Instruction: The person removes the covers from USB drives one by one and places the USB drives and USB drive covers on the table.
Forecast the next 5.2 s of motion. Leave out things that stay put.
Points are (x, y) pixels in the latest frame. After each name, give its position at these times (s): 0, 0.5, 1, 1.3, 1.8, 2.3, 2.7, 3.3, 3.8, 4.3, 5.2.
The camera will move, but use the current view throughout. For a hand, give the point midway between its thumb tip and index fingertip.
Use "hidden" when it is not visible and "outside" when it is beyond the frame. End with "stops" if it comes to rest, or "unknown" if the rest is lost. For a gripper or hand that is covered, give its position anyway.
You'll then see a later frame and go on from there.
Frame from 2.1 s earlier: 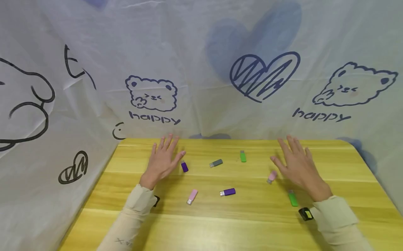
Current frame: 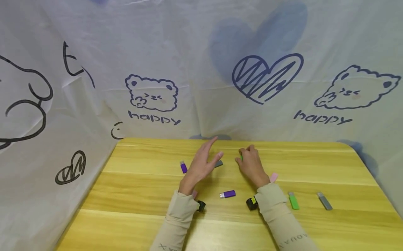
green USB drive: hidden (246, 154) (249, 150) (243, 150) (239, 149) (231, 151) (228, 150) (225, 152) (224, 152) (228, 151) (238, 151)
clear USB drive cover: hidden hidden (248, 146) (242, 143) (237, 142) (227, 146) (225, 146) (222, 148) (220, 147) (209, 144) (218, 150)
left hand: (218, 144) (221, 148) (220, 146) (219, 144) (220, 146) (222, 147) (220, 144) (219, 146) (217, 145) (206, 140) (215, 147)
right hand: (235, 153) (240, 150) (244, 146) (239, 142) (235, 145) (228, 148) (227, 148) (224, 150) (222, 150) (227, 150) (236, 148)

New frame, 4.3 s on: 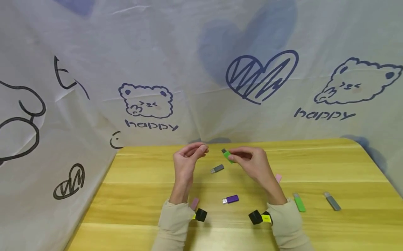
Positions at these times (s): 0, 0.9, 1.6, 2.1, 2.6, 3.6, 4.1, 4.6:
green USB drive: (227, 155) (238, 154) (237, 155) stops
clear USB drive cover: (207, 149) (216, 154) (219, 156) (220, 157) (220, 158) (221, 159) (223, 160) (225, 158)
left hand: (204, 145) (213, 151) (216, 153) (216, 155) (217, 155) (219, 157) (220, 159) (223, 156)
right hand: (225, 154) (235, 150) (234, 150) (233, 151) (234, 153) (243, 152) (256, 153) (265, 153)

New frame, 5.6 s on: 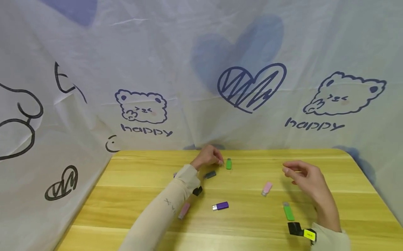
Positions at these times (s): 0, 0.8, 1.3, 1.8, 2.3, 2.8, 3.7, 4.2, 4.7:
pink USB drive: (267, 189) (267, 189) (267, 189) (267, 189) (267, 189) (267, 189) (266, 188) (259, 174) (241, 168)
clear USB drive cover: (264, 194) (264, 194) (264, 194) (264, 194) (264, 194) (264, 194) (261, 190) (254, 173) (236, 166)
left hand: (219, 160) (218, 157) (211, 154) (209, 158) (208, 157) (205, 155) (203, 156) (205, 158) (210, 158)
right hand: (277, 164) (277, 165) (271, 165) (267, 167) (258, 171) (256, 184) (258, 185) (251, 173) (234, 165)

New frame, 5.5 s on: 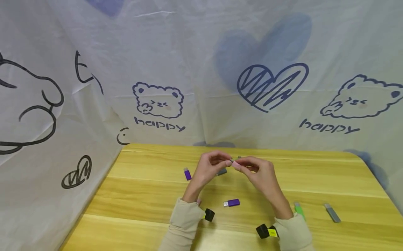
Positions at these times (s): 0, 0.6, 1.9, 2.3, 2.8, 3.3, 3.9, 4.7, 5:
pink USB drive: (236, 165) (236, 165) (258, 157) (257, 161) stops
clear USB drive cover: (231, 161) (231, 161) (220, 158) (221, 159) (221, 160) (221, 160) (228, 165) (249, 162) (251, 165)
left hand: (228, 159) (228, 159) (218, 156) (219, 157) (219, 158) (219, 158) (227, 163) (246, 159) (248, 161)
right hand: (233, 162) (233, 163) (255, 152) (254, 156) (254, 158) (256, 158) (265, 162) (290, 163) (305, 166)

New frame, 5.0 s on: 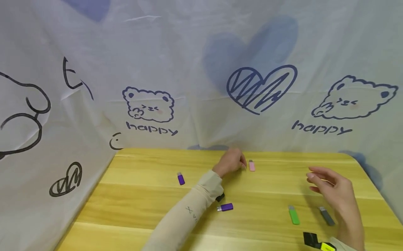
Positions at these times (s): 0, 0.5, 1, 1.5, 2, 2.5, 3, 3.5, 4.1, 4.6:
green USB drive: (294, 216) (294, 216) (294, 216) (294, 216) (294, 216) (294, 216) (294, 210) (294, 206) (270, 177) (245, 169)
clear USB drive cover: (292, 208) (292, 208) (292, 208) (292, 208) (292, 208) (292, 208) (291, 207) (290, 203) (265, 173) (241, 165)
left hand: (241, 164) (243, 163) (239, 157) (224, 160) (212, 160) (211, 161) (209, 159) (208, 159) (213, 161) (220, 163)
right hand: (298, 169) (305, 171) (305, 170) (298, 169) (288, 170) (281, 188) (283, 202) (283, 200) (262, 173) (242, 166)

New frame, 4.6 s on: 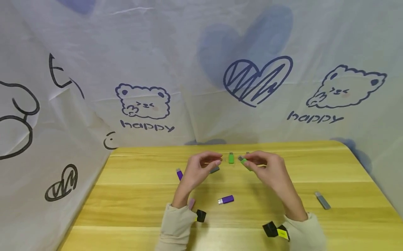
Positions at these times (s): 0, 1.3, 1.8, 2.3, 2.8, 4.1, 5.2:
green USB drive: (245, 162) (233, 169) (232, 170) (240, 170) (261, 156) (263, 159) (265, 159)
clear USB drive cover: (241, 158) (229, 164) (228, 165) (213, 159) (211, 159) (211, 161) (242, 159)
left hand: (219, 158) (225, 162) (225, 163) (211, 156) (209, 156) (210, 159) (239, 157)
right hand: (241, 159) (229, 165) (229, 167) (236, 165) (257, 151) (261, 155) (281, 159)

